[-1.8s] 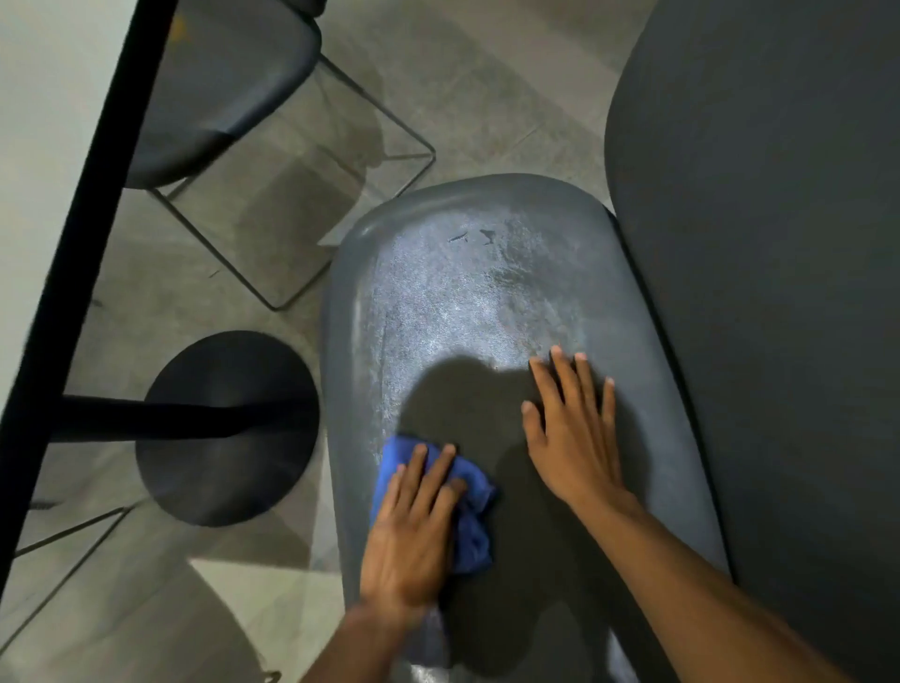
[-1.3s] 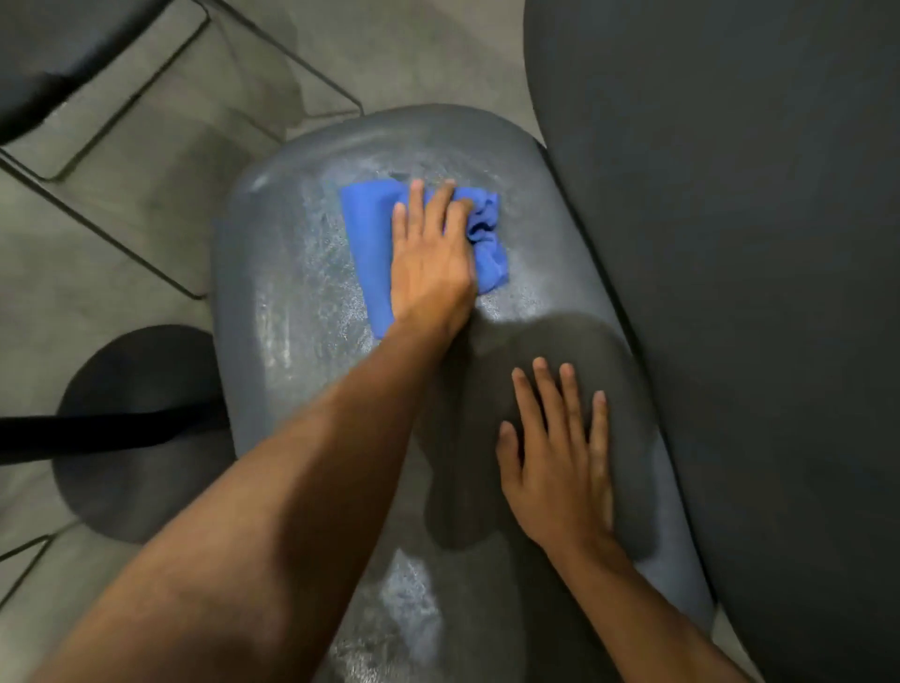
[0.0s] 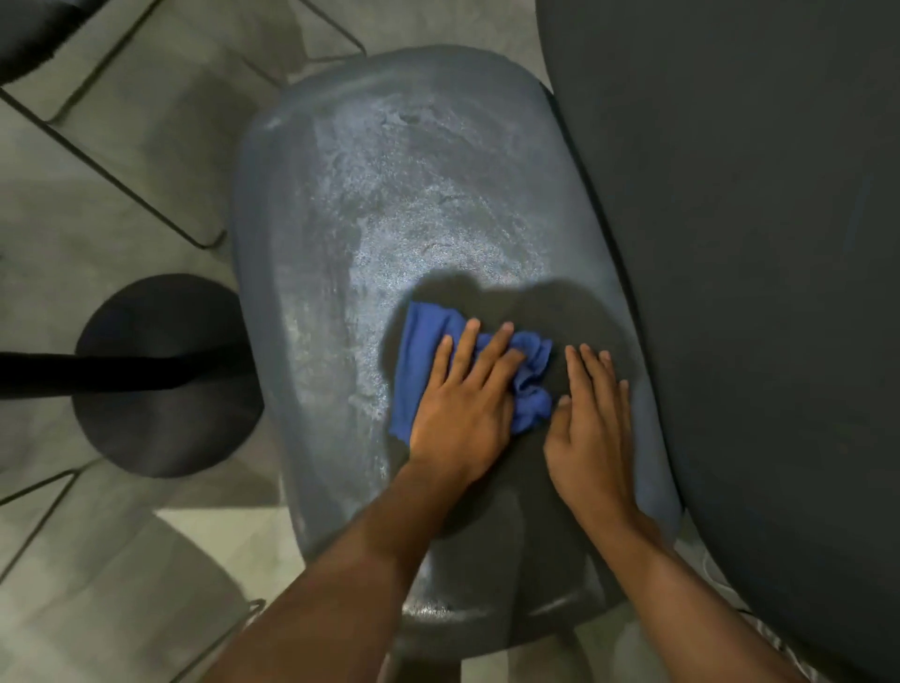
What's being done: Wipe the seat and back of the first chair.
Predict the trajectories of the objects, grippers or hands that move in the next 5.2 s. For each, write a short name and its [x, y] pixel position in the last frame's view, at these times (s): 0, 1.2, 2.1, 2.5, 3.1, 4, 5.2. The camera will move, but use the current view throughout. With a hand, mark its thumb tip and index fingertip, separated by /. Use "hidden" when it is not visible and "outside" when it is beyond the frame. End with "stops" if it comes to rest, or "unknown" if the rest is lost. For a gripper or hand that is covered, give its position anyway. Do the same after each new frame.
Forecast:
blue cleaning cloth: [464, 369] [450, 498] [390, 475] [384, 487] [378, 519] [408, 556] hidden
left hand: [502, 394]/[506, 353] [490, 519]/[486, 463] [430, 469]/[417, 417] [350, 472]/[350, 426] [334, 528]/[331, 498] [351, 552]/[343, 535] unknown
right hand: [571, 403]/[575, 355] [564, 434]/[564, 385] [540, 447]/[532, 406] [398, 452]/[394, 400] [405, 488]/[404, 455] [456, 562]/[462, 528] unknown

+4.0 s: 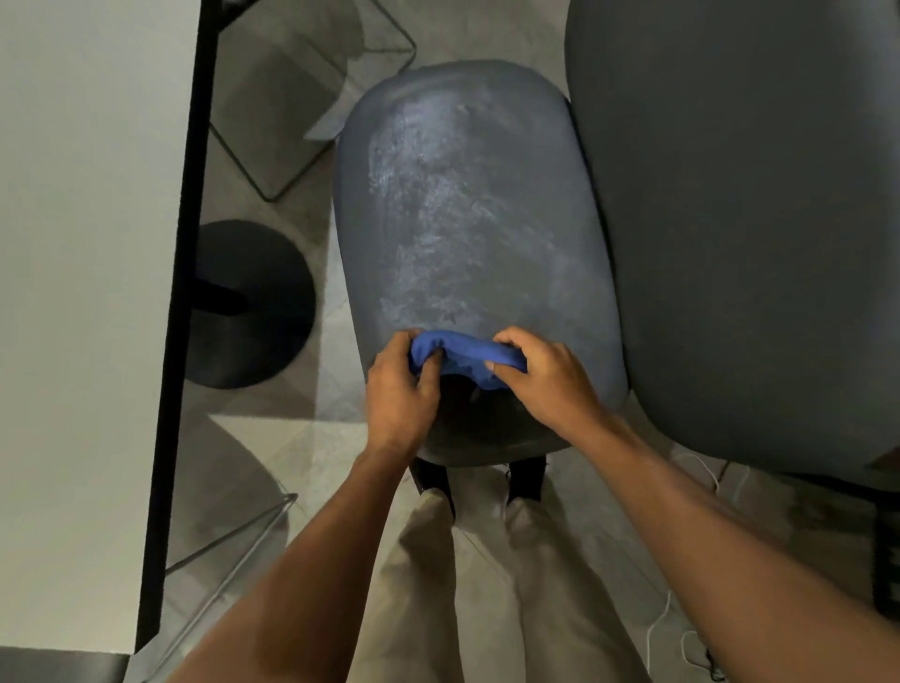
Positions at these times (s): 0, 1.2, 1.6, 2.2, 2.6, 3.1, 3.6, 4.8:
blue cleaning cloth: [467, 358] outside outside outside outside outside outside outside
left hand: [437, 350]/[433, 341] outside outside outside outside outside outside outside

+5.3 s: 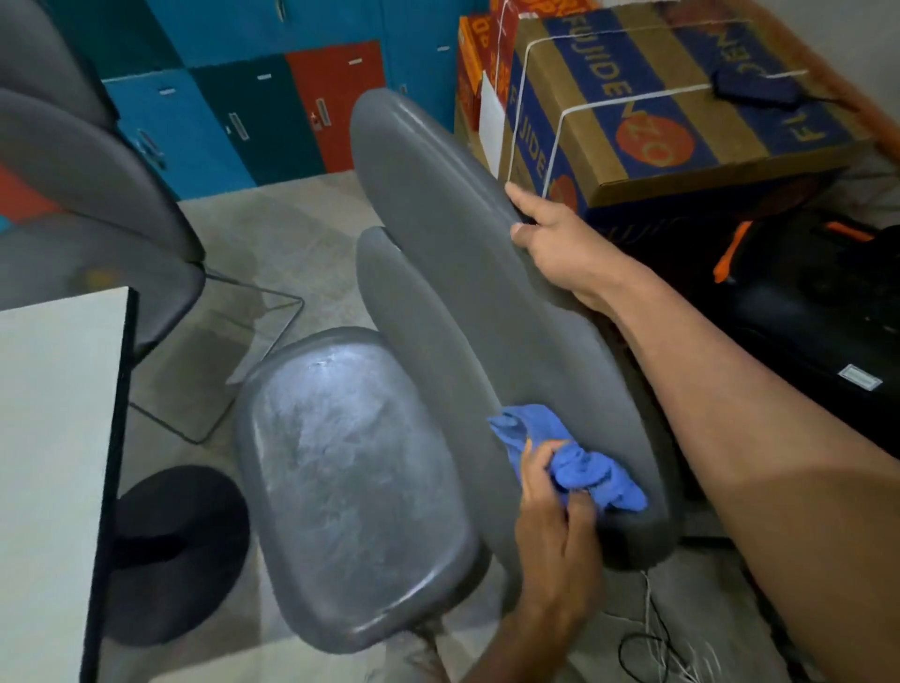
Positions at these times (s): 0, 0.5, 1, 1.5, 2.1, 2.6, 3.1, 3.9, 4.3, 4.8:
blue cleaning cloth: [567, 456] [586, 357] [558, 325] [574, 384] [537, 438] [541, 460] [500, 457] [458, 368] [445, 355] [439, 351]
left hand: [582, 491]/[580, 447] [604, 350]/[592, 318] [572, 314]/[546, 285] [585, 374]/[559, 344] [530, 432]/[522, 415] [538, 449]/[525, 426] [497, 448]/[485, 431] [473, 369]/[447, 337] [462, 367]/[442, 334] [455, 366]/[437, 328]
right hand: [511, 223]/[506, 183] [647, 309]/[584, 315] [649, 313]/[577, 324] [616, 328]/[580, 326] [590, 393]/[603, 318] [575, 450]/[563, 401] [507, 437]/[499, 375] [493, 443]/[503, 408] [498, 484]/[488, 432] [491, 477]/[488, 426]

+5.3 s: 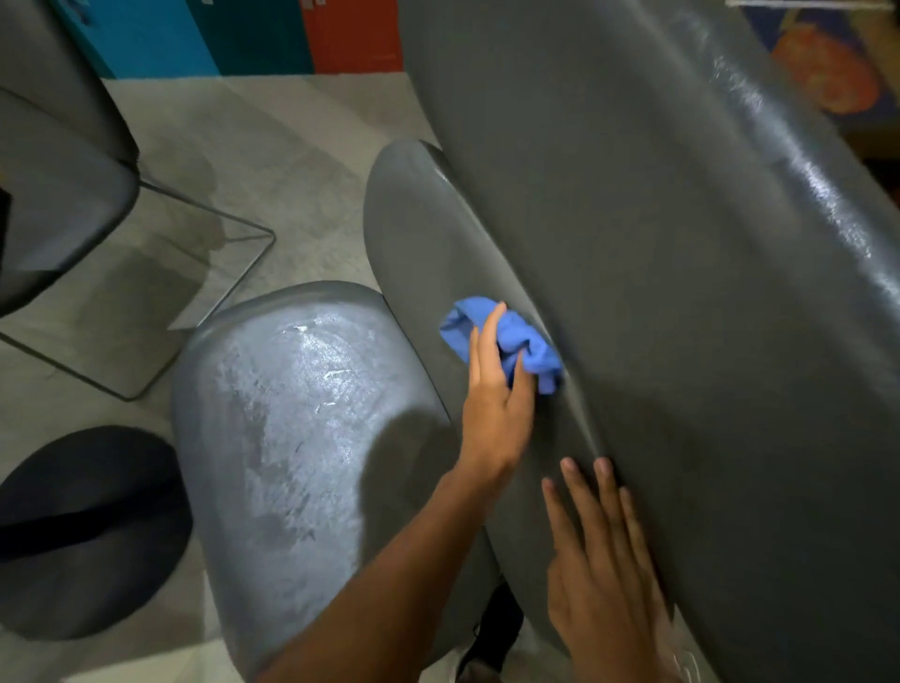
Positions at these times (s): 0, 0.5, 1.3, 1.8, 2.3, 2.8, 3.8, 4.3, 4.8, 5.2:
blue cleaning cloth: [501, 342] [474, 269] [445, 221] [462, 259] [418, 196] [407, 174] [410, 177] [405, 263] [402, 310] [433, 289]
left hand: [533, 354]/[501, 307] [490, 288]/[463, 231] [461, 237]/[436, 178] [482, 263]/[407, 216] [436, 196]/[390, 157] [417, 177]/[404, 138] [455, 185]/[424, 135] unknown
right hand: [578, 548]/[566, 481] [572, 531]/[557, 480] [567, 528]/[542, 494] [575, 453]/[539, 398] [499, 216]/[485, 148] [464, 223]/[454, 173] [449, 119]/[437, 89] [465, 124]/[420, 69] [476, 128]/[421, 69] [448, 171]/[443, 142]

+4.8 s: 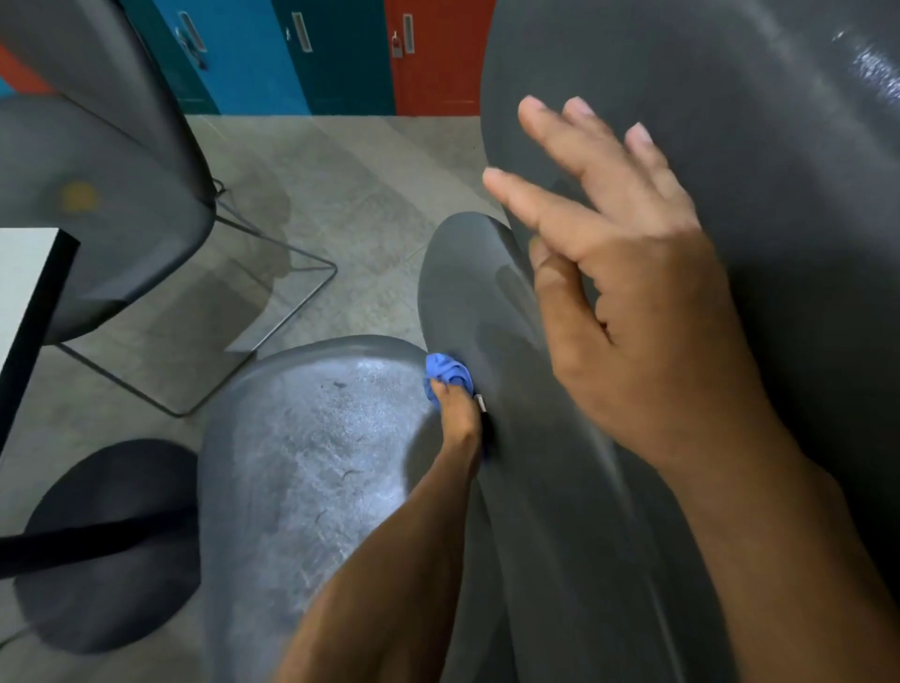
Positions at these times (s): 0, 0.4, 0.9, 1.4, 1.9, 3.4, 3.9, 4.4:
blue cleaning cloth: [449, 376] [485, 376] [539, 472] [522, 541] [494, 442] outside outside outside
left hand: [445, 370]/[451, 369] [501, 372]/[502, 369] [564, 487]/[554, 436] [538, 541]/[551, 543] [502, 443]/[497, 420] outside unknown
right hand: [564, 245]/[500, 169] [519, 284]/[517, 242] [531, 318]/[507, 229] [528, 321]/[504, 234] [537, 311]/[515, 229] outside/[592, 590] outside outside

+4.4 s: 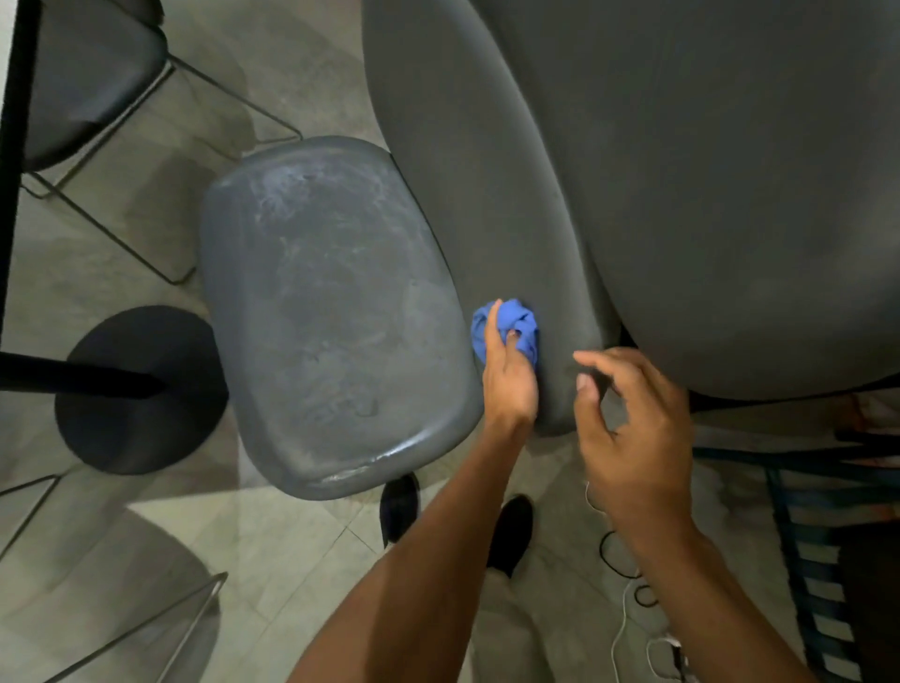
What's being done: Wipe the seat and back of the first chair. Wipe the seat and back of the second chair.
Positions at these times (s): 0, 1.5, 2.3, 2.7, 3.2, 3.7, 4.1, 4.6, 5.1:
blue cleaning cloth: [506, 331] [511, 363] [475, 300] [472, 306] [542, 374] [555, 479] outside outside outside
left hand: [519, 333]/[505, 301] [536, 365]/[523, 337] [488, 301]/[493, 290] [483, 302]/[483, 293] [573, 400]/[558, 361] [570, 497]/[504, 426] outside/[333, 638] outside outside
right hand: [593, 379]/[586, 355] [581, 351]/[625, 335] [579, 350]/[620, 333] [581, 354]/[621, 339] [583, 342]/[585, 359] [556, 509]/[548, 457] [427, 675]/outside outside outside

